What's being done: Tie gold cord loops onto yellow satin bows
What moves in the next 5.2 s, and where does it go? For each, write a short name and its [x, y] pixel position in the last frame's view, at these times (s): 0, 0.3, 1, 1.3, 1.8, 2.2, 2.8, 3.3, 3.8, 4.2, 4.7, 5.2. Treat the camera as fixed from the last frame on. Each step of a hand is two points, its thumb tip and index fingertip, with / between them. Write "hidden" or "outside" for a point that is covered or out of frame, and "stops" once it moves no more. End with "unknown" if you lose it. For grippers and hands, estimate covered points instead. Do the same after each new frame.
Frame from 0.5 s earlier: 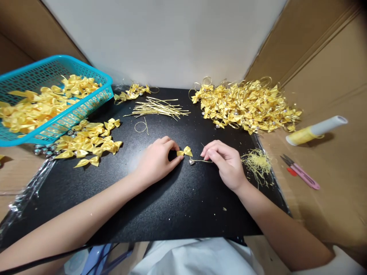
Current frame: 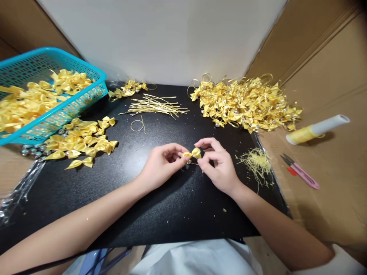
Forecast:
yellow satin bow: [193, 154] [191, 156] [191, 156] [192, 156] [191, 156] [191, 154] [194, 160] [196, 161] [195, 162] [189, 160] [188, 172] [192, 173]
small silver bell: [188, 162] [190, 163] [191, 163] [189, 162] [190, 162] [190, 162] [192, 165] [194, 164] [196, 164] [187, 155] [188, 168] [191, 173]
thin yellow thread with needle: [194, 164] [194, 172] [194, 169] [194, 164] [192, 166] [190, 171] [190, 170] [205, 152] [225, 145] [211, 146] [208, 151] [210, 153]
left hand: [192, 159]/[189, 157] [190, 159]/[186, 159] [191, 160]/[186, 161] [191, 160]/[186, 162] [189, 161]/[188, 164] [187, 160]/[187, 162] [190, 164]/[190, 167] [191, 164]/[190, 166] [195, 164]/[194, 163] [190, 154]/[190, 149] [189, 164]/[193, 165] [194, 177]/[197, 165]
right hand: [199, 160]/[204, 173] [198, 162]/[203, 174] [197, 162]/[203, 175] [197, 163]/[203, 175] [195, 161]/[195, 172] [192, 164]/[195, 149] [191, 162]/[194, 163] [214, 139]/[214, 143] [263, 118]/[263, 123] [231, 128]/[233, 130] [227, 129]/[231, 133] [230, 128]/[233, 133]

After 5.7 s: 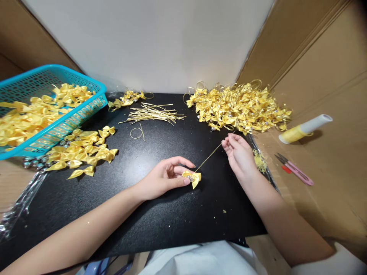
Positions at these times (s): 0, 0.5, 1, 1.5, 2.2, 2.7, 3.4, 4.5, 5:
small silver bell: [190, 179] [190, 181] [190, 184] stops
thin yellow thread with needle: [209, 157] [201, 158] [187, 158] [186, 154] stops
gold cord piece: hidden hidden hidden hidden [164, 106] [185, 150] [184, 151] [186, 163] [185, 163]
left hand: [192, 183]/[193, 171] [184, 183]/[190, 185] [188, 195]/[189, 183] [186, 178]/[189, 172] [172, 157]/[176, 157] [176, 152]/[174, 137] [175, 151]/[178, 156] [187, 163]/[179, 152] [186, 165]/[181, 152]
right hand: [225, 132]/[230, 136] [214, 133]/[218, 135] [188, 131]/[188, 134] [171, 118]/[170, 116] [171, 104]/[170, 109] [194, 149]/[195, 153] [196, 156]/[191, 156] [186, 164]/[188, 163] [187, 167]/[194, 163]

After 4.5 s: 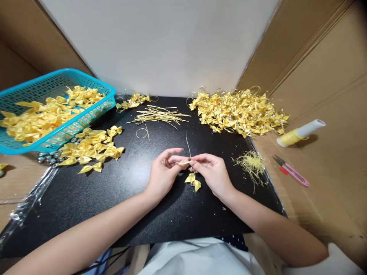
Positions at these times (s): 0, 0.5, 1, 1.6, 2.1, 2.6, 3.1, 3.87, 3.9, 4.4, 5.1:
gold cord piece: [189, 161] [188, 161] [189, 165] [188, 170] [185, 173] [187, 171] [191, 173] [193, 173] [193, 173] [192, 170] [198, 164]
left hand: [190, 162]/[182, 151] [188, 163]/[184, 151] [188, 165]/[185, 151] [190, 166]/[186, 157] [189, 166]/[184, 158] [191, 167]/[188, 160] [188, 165]/[190, 166] [190, 167]/[191, 170] [190, 168]/[191, 170] [190, 168]/[190, 171] [193, 177]/[188, 176]
right hand: [189, 162]/[191, 161] [190, 164]/[196, 162] [192, 162]/[197, 160] [191, 161]/[196, 162] [190, 166]/[193, 166] [195, 164]/[194, 171] [195, 164]/[193, 170] [194, 165]/[193, 171] [193, 165]/[193, 171] [194, 166]/[193, 171] [200, 163]/[200, 165]

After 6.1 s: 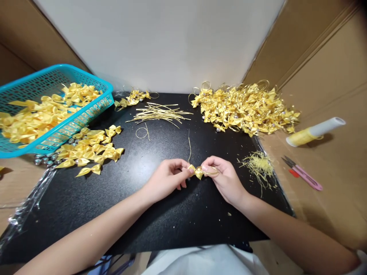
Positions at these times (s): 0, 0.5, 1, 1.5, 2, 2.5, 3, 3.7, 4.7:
yellow satin bow: [196, 171] [194, 181] [193, 183] [195, 174] [196, 170] [195, 170] [195, 173] [181, 156] [187, 163]
small silver bell: [199, 169] hidden hidden hidden hidden hidden hidden hidden [188, 165]
thin yellow thread with needle: [190, 150] [193, 152] [192, 152] [193, 151] [193, 151] [192, 151] [191, 151] [196, 168] [207, 167]
gold cord piece: [212, 173] [208, 176] [205, 178] [208, 180] [202, 180] [198, 180] [199, 174] hidden [180, 165]
left hand: [196, 171]/[193, 176] [197, 172]/[195, 180] [198, 173]/[193, 180] [195, 170]/[188, 183] [197, 175]/[192, 182] [198, 175]/[191, 183] [195, 177]/[188, 187] [183, 157]/[180, 165] [190, 162]/[185, 169]
right hand: [201, 167]/[204, 172] [197, 174]/[201, 178] [195, 175]/[200, 180] [200, 173]/[202, 178] [199, 172]/[201, 178] [198, 172]/[199, 178] [196, 174]/[194, 173] [227, 177]/[224, 183] [235, 153]/[235, 160]

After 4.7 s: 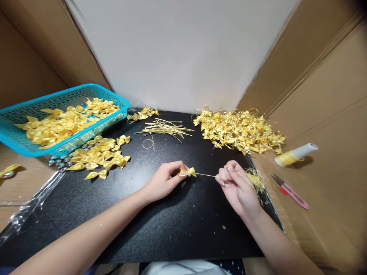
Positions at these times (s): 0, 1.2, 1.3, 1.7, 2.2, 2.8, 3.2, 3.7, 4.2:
yellow satin bow: [188, 173] [192, 184] [191, 181] [191, 181] [187, 171] [183, 175] [184, 169] [182, 162] [183, 163]
small silver bell: [189, 175] [193, 189] [192, 186] [192, 186] [188, 175] [188, 177] [186, 173] [185, 167] [185, 168]
thin yellow thread with needle: [206, 175] hidden hidden [186, 154] [193, 160] [199, 164] [208, 165] [207, 176] [201, 181]
gold cord piece: [182, 175] [179, 187] [179, 185] [181, 183] [177, 169] [176, 163] [175, 171] [171, 166] [172, 170]
left hand: [190, 172]/[185, 179] [192, 184]/[184, 191] [191, 183]/[183, 190] [192, 185]/[186, 188] [186, 174]/[186, 173] [185, 176]/[180, 179] [187, 173]/[181, 179] [183, 166]/[176, 171] [184, 168]/[178, 172]
right hand: [229, 166]/[230, 172] [194, 166]/[203, 170] [193, 159]/[202, 164] [187, 148]/[191, 150] [195, 148]/[200, 150] [204, 157]/[206, 154] [227, 161]/[227, 150] [233, 182]/[233, 177] [218, 185]/[218, 182]

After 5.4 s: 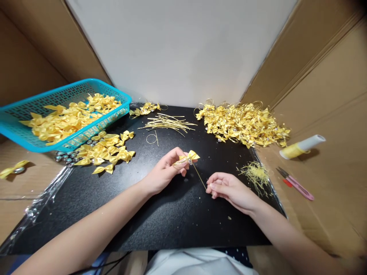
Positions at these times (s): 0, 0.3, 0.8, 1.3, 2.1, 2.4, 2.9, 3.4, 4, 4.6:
yellow satin bow: [189, 157] [194, 168] [194, 170] [193, 168] [194, 167] [194, 167] [197, 169] stops
small silver bell: [190, 162] [195, 174] [194, 177] [194, 172] [196, 171] [195, 171] hidden hidden hidden [198, 175]
thin yellow thread with needle: [200, 176] [198, 180] [203, 167] [199, 174] [200, 176] [200, 175] hidden hidden hidden hidden
gold cord piece: [179, 162] [181, 175] [181, 176] [181, 169] [183, 166] [183, 165] [193, 182] [189, 183] [192, 181] [193, 179]
left hand: [189, 161]/[183, 164] [193, 172]/[186, 175] [192, 173]/[187, 178] [192, 167]/[187, 174] [194, 167]/[188, 173] [194, 166]/[189, 172] [197, 174]/[193, 181] [196, 175]/[194, 180] [197, 174]/[192, 181] [196, 172]/[191, 181]
right hand: [208, 186]/[209, 185] [199, 182]/[202, 181] [207, 160]/[208, 159] [203, 169]/[202, 169] [200, 171]/[199, 177] [203, 171]/[203, 176] [201, 170]/[201, 173] stops

